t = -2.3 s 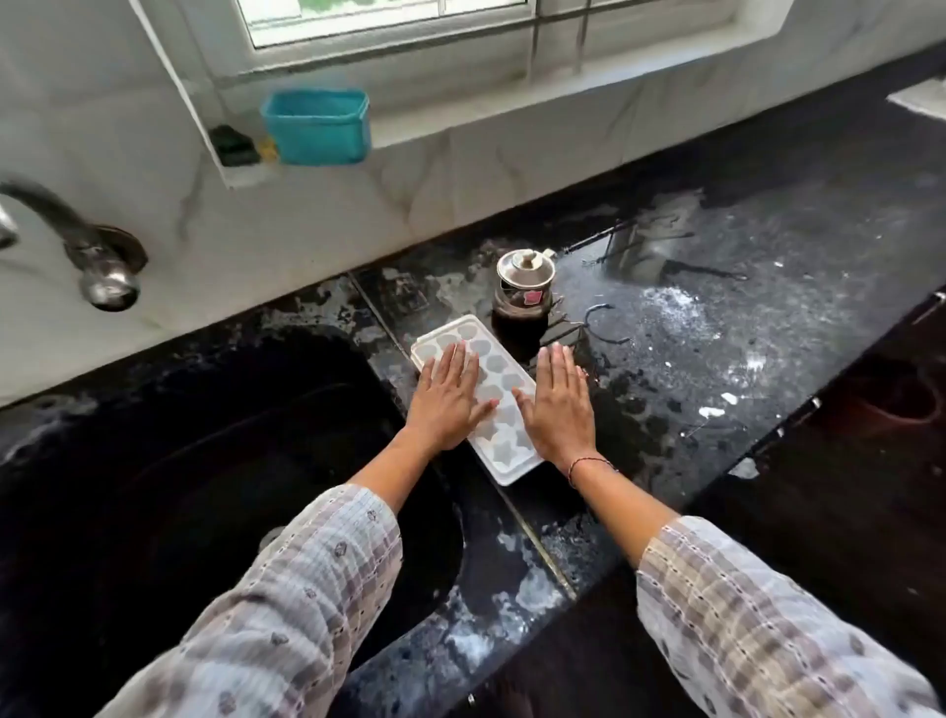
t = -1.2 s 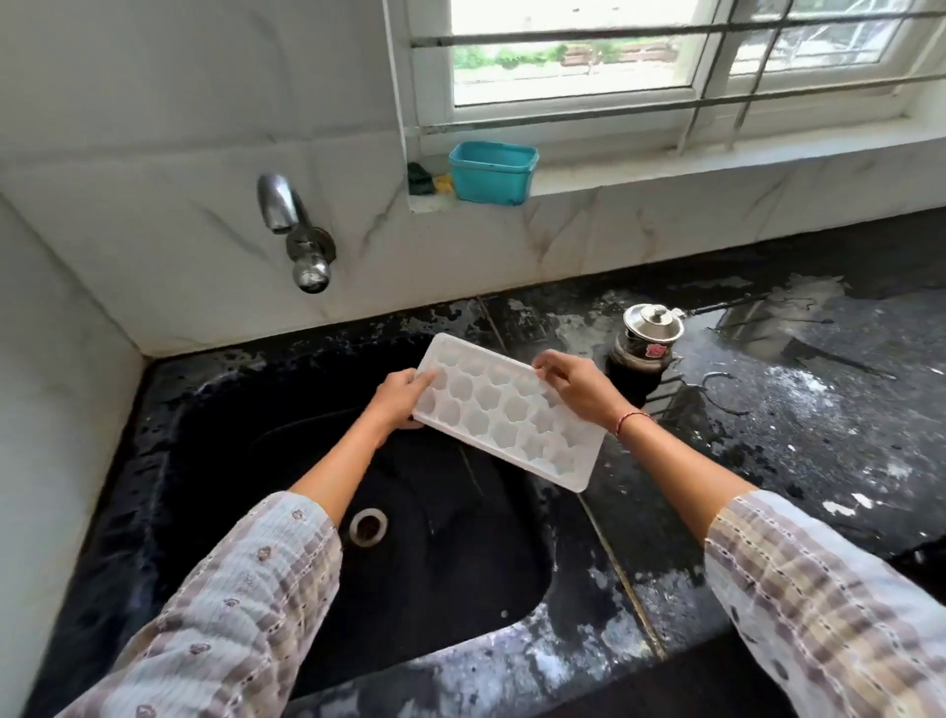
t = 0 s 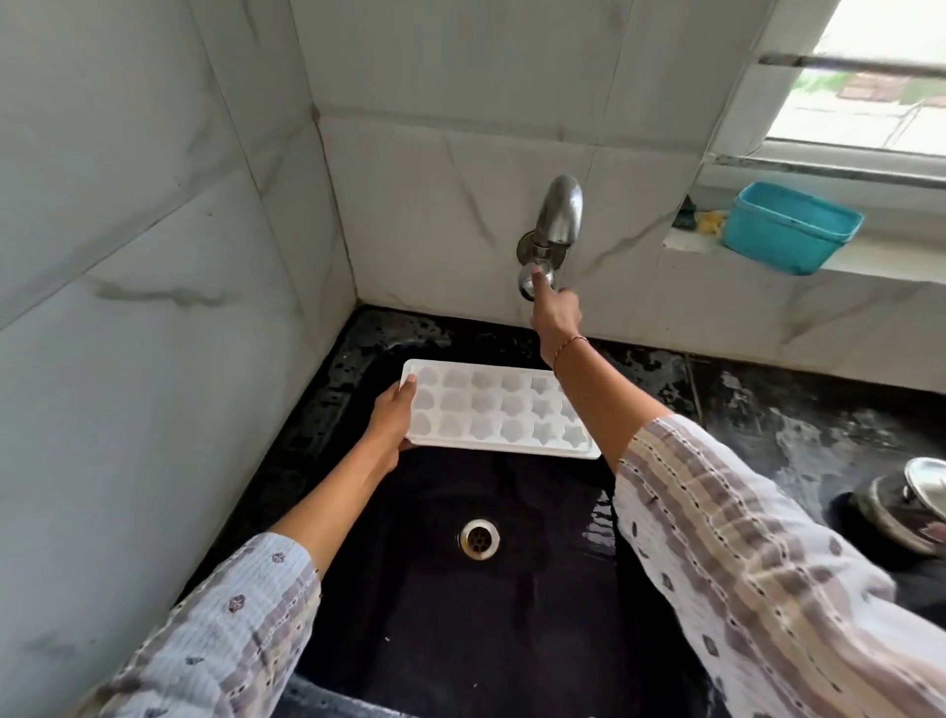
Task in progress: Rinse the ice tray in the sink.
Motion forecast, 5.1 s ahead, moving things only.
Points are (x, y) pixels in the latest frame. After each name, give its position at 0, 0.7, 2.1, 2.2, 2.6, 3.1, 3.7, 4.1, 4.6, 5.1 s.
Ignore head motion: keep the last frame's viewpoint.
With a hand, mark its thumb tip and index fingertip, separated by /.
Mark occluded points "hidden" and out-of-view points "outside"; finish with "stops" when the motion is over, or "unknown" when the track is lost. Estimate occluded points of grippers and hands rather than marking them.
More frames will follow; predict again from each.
white plastic ice tray: (500, 409) (485, 413) (442, 442) (449, 454) (442, 451) (450, 432) (446, 427) (445, 417) (435, 411) (456, 404)
left hand: (413, 374)/(426, 379) (399, 377)/(414, 382) (364, 409)/(379, 413) (362, 418)/(376, 420) (352, 418)/(361, 423) (357, 408)/(369, 415) (355, 407)/(367, 412) (357, 398)/(366, 408) (352, 393)/(364, 401) (371, 392)/(384, 396)
right hand: (535, 265)/(537, 295) (519, 264)/(527, 285) (519, 433)/(526, 418) (518, 430)/(532, 411) (509, 436)/(499, 419) (511, 408)/(516, 397) (503, 421)/(511, 390) (505, 411)/(513, 381) (514, 455)/(515, 434) (538, 433)/(532, 414)

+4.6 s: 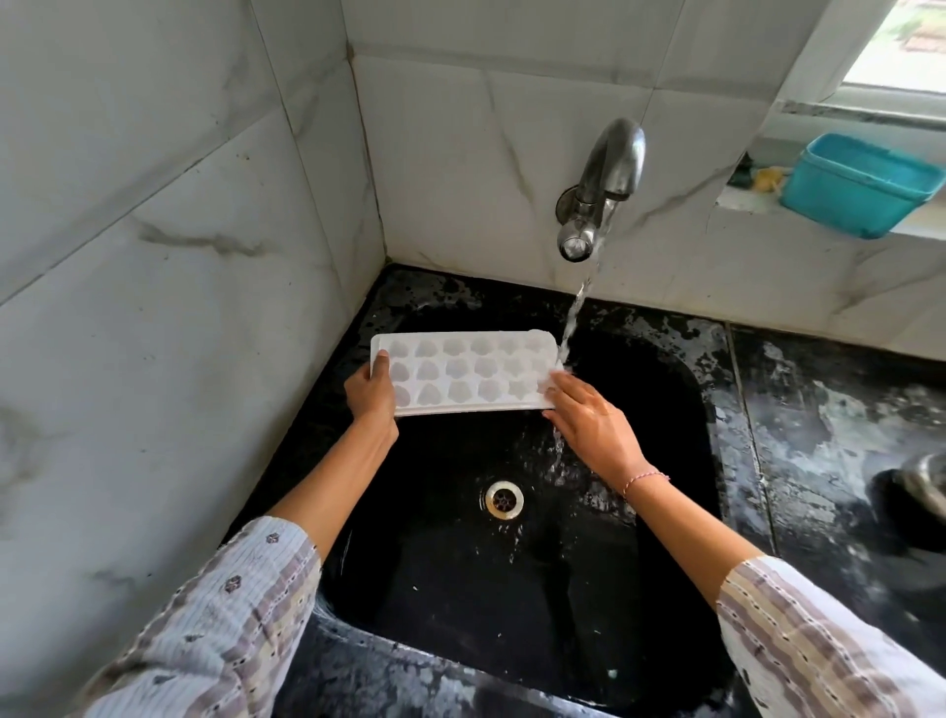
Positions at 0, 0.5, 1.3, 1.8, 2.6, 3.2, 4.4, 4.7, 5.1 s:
white plastic ice tray: (467, 372) (489, 365) (504, 382) (499, 381) (513, 382) (524, 372) (535, 377) (551, 385) (547, 383)
left hand: (385, 351)/(396, 360) (405, 351)/(416, 355) (428, 353)/(441, 361) (423, 354)/(436, 361) (432, 353)/(442, 359) (443, 343)/(452, 349) (453, 351)/(461, 356) (473, 355)/(481, 362) (466, 357)/(476, 363)
right hand: (546, 418)/(548, 397) (573, 397)/(567, 378) (520, 386)/(553, 360) (521, 382)/(549, 359) (541, 424)/(552, 378) (551, 415)/(561, 372) (566, 393)/(573, 369) (553, 370)/(556, 373) (557, 373)/(554, 377)

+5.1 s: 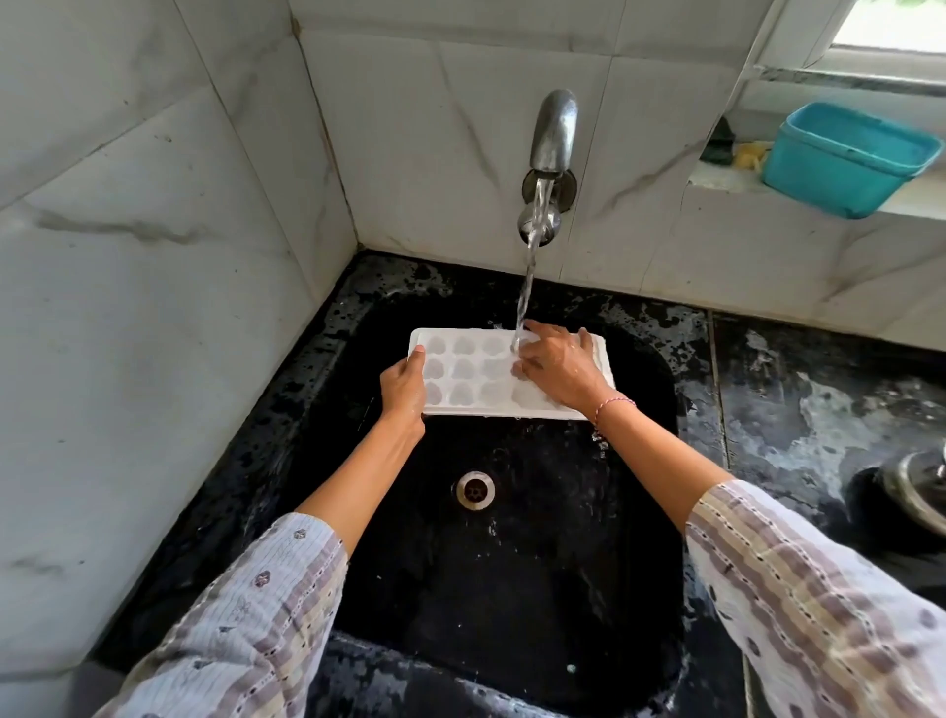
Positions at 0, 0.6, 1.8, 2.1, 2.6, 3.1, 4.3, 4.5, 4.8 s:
white plastic ice tray: (508, 373) (483, 376) (499, 374) (480, 390) (478, 391) (496, 392) (519, 372) stops
left hand: (423, 346)/(435, 352) (399, 349)/(409, 355) (415, 339)/(429, 347) (446, 324)/(440, 333) (432, 333)/(435, 348) (443, 324)/(435, 354) (454, 324)/(460, 344) (449, 321)/(454, 343) (445, 314)/(451, 335)
right hand: (518, 363)/(517, 367) (494, 400)/(501, 369) (511, 425)/(511, 408) (493, 429)/(476, 403) (458, 403)/(484, 363) (486, 392)/(497, 362) (489, 389)/(505, 381) (486, 384)/(490, 382) (491, 373)/(491, 371)

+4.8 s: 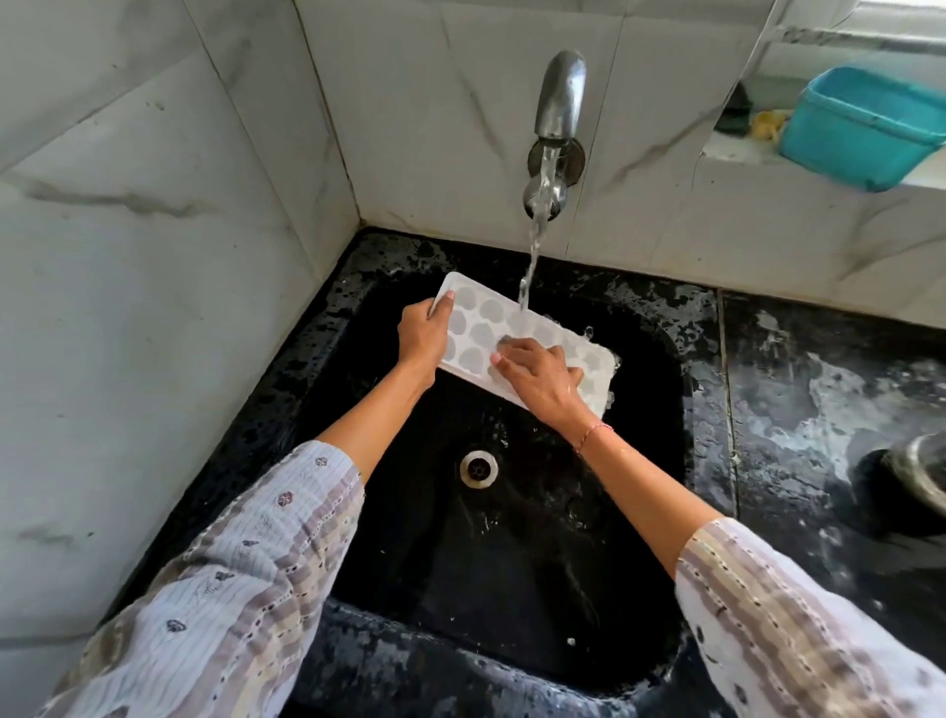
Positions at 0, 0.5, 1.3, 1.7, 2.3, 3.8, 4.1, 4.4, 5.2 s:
white plastic ice tray: (522, 349) (518, 368) (501, 305) (528, 314) (523, 353) (525, 398) (526, 401) (524, 378) (532, 370)
left hand: (448, 292)/(454, 313) (458, 301)/(460, 322) (448, 250)/(454, 282) (456, 267)/(463, 297) (470, 289)/(468, 320) (478, 317)/(470, 345) (482, 317)/(480, 345) (487, 299)/(485, 327) (497, 292)/(485, 321)
right hand: (495, 351)/(494, 349) (545, 376)/(504, 364) (518, 359)/(488, 326) (535, 352)/(510, 336) (527, 382)/(497, 373) (537, 345)/(509, 344) (537, 352)/(506, 342) (515, 357)/(487, 365) (531, 366)/(500, 343)

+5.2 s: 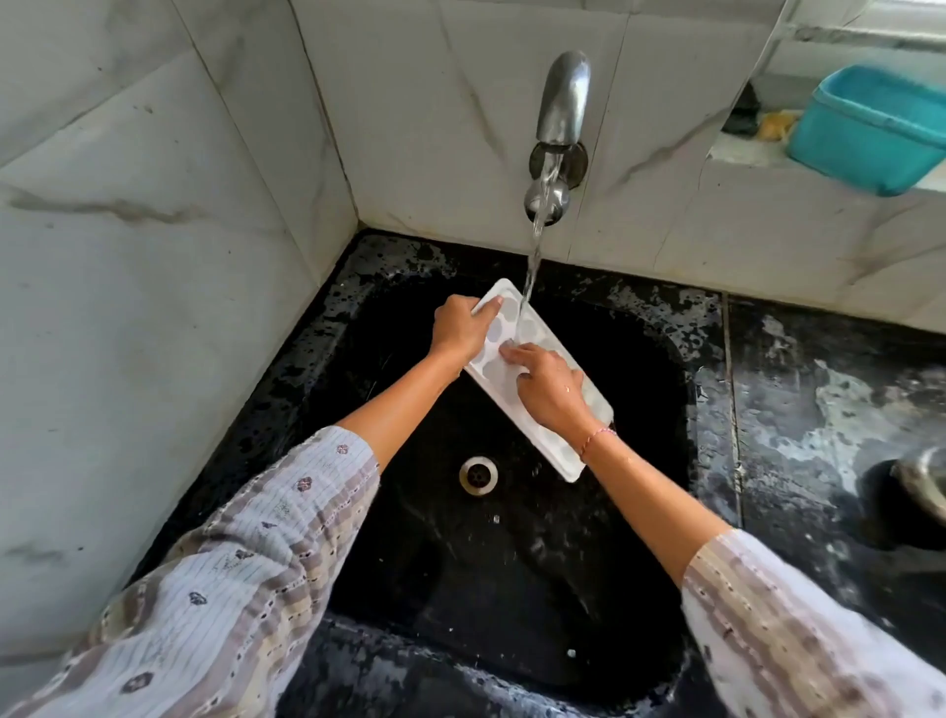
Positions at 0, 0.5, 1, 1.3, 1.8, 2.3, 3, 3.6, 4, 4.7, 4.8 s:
white plastic ice tray: (534, 378) (531, 374) (562, 368) (555, 365) (551, 394) (543, 412) (545, 422) (553, 407) (572, 386) stops
left hand: (498, 297)/(486, 328) (490, 297)/(482, 329) (519, 286)/(510, 314) (520, 279)/(508, 306) (506, 311)/(509, 324) (498, 317)/(510, 340) (497, 321)/(505, 347) (518, 307)/(520, 332) (526, 299)/(529, 328) (520, 298)/(529, 326) (514, 303)/(521, 330)
right hand: (532, 374)/(500, 349) (545, 365)/(508, 366) (544, 362)/(510, 346) (539, 373)/(503, 345) (545, 361)/(514, 358) (526, 352)/(507, 339) (544, 346)/(508, 328) (539, 347)/(509, 331) (547, 360)/(512, 336) (525, 377)/(490, 356) (526, 378)/(491, 355)

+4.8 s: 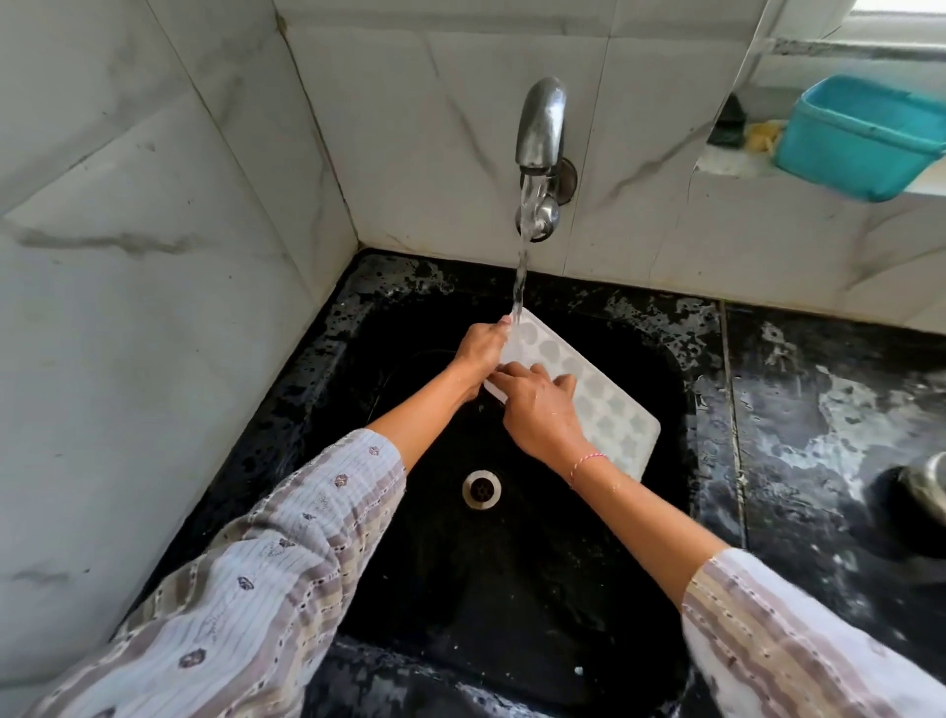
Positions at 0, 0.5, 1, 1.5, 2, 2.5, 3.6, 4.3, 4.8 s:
white plastic ice tray: (569, 398) (508, 412) (466, 420) (493, 445) (506, 432) (507, 420) (477, 400) (522, 457) (503, 458)
left hand: (509, 318)/(517, 344) (447, 335)/(450, 357) (376, 385)/(402, 400) (406, 433)/(422, 434) (422, 433)/(442, 402) (432, 386)/(447, 373) (408, 387)/(402, 391) (439, 410)/(455, 427) (402, 448)/(418, 421)
right hand: (521, 393)/(486, 370) (598, 391)/(617, 361) (542, 388)/(534, 387) (564, 443)/(563, 432) (591, 405)/(590, 401) (565, 424)/(563, 420) (541, 387)/(537, 389) (595, 469)/(580, 453) (589, 458)/(611, 439)

